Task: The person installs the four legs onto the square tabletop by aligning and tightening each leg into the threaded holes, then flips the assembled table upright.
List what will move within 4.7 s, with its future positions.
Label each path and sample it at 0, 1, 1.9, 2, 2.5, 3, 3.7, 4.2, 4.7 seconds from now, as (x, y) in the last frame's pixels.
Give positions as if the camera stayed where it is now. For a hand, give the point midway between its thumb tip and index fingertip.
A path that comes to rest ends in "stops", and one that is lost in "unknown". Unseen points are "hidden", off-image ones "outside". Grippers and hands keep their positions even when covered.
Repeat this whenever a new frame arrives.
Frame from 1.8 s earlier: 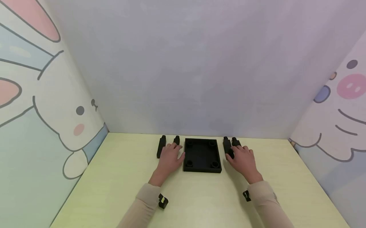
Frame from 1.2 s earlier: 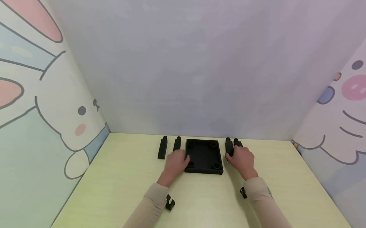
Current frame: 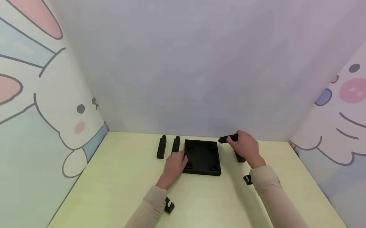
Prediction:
black table leg: (228, 139) (215, 137) stops
right hand: (233, 141) (219, 137) (216, 133) (215, 134) (217, 137) (217, 132) stops

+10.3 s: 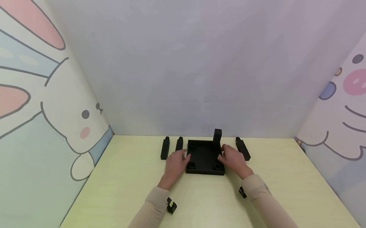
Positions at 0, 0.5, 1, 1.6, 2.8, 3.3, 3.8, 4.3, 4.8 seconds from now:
black table leg: (179, 146) (179, 148) (179, 148) (180, 135) (193, 136) stops
left hand: (188, 155) (179, 154) (176, 157) (178, 136) (193, 132) stops

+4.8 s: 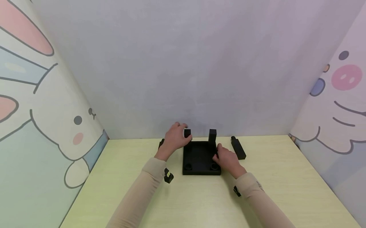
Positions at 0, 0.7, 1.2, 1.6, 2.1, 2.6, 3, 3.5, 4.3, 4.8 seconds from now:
left hand: (189, 132) (190, 133) (189, 133) (189, 133) (187, 135) (188, 136) (188, 137) (184, 137) (159, 158) (158, 155)

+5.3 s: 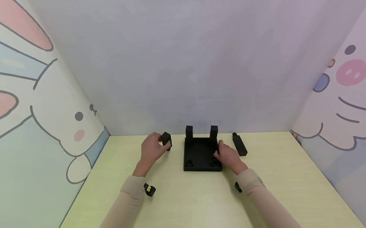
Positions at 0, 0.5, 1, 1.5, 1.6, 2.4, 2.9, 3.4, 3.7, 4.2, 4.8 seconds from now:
black table leg: (166, 141) (179, 146) (183, 150) (186, 152) (186, 152) (189, 153) stops
left hand: (164, 145) (177, 149) (182, 154) (184, 156) (184, 156) (187, 156) (188, 152) stops

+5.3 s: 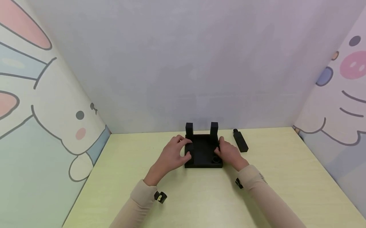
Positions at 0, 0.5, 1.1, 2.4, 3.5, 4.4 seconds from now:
right hand: (221, 148) (221, 149) (221, 148) (221, 148) (232, 140) (247, 150)

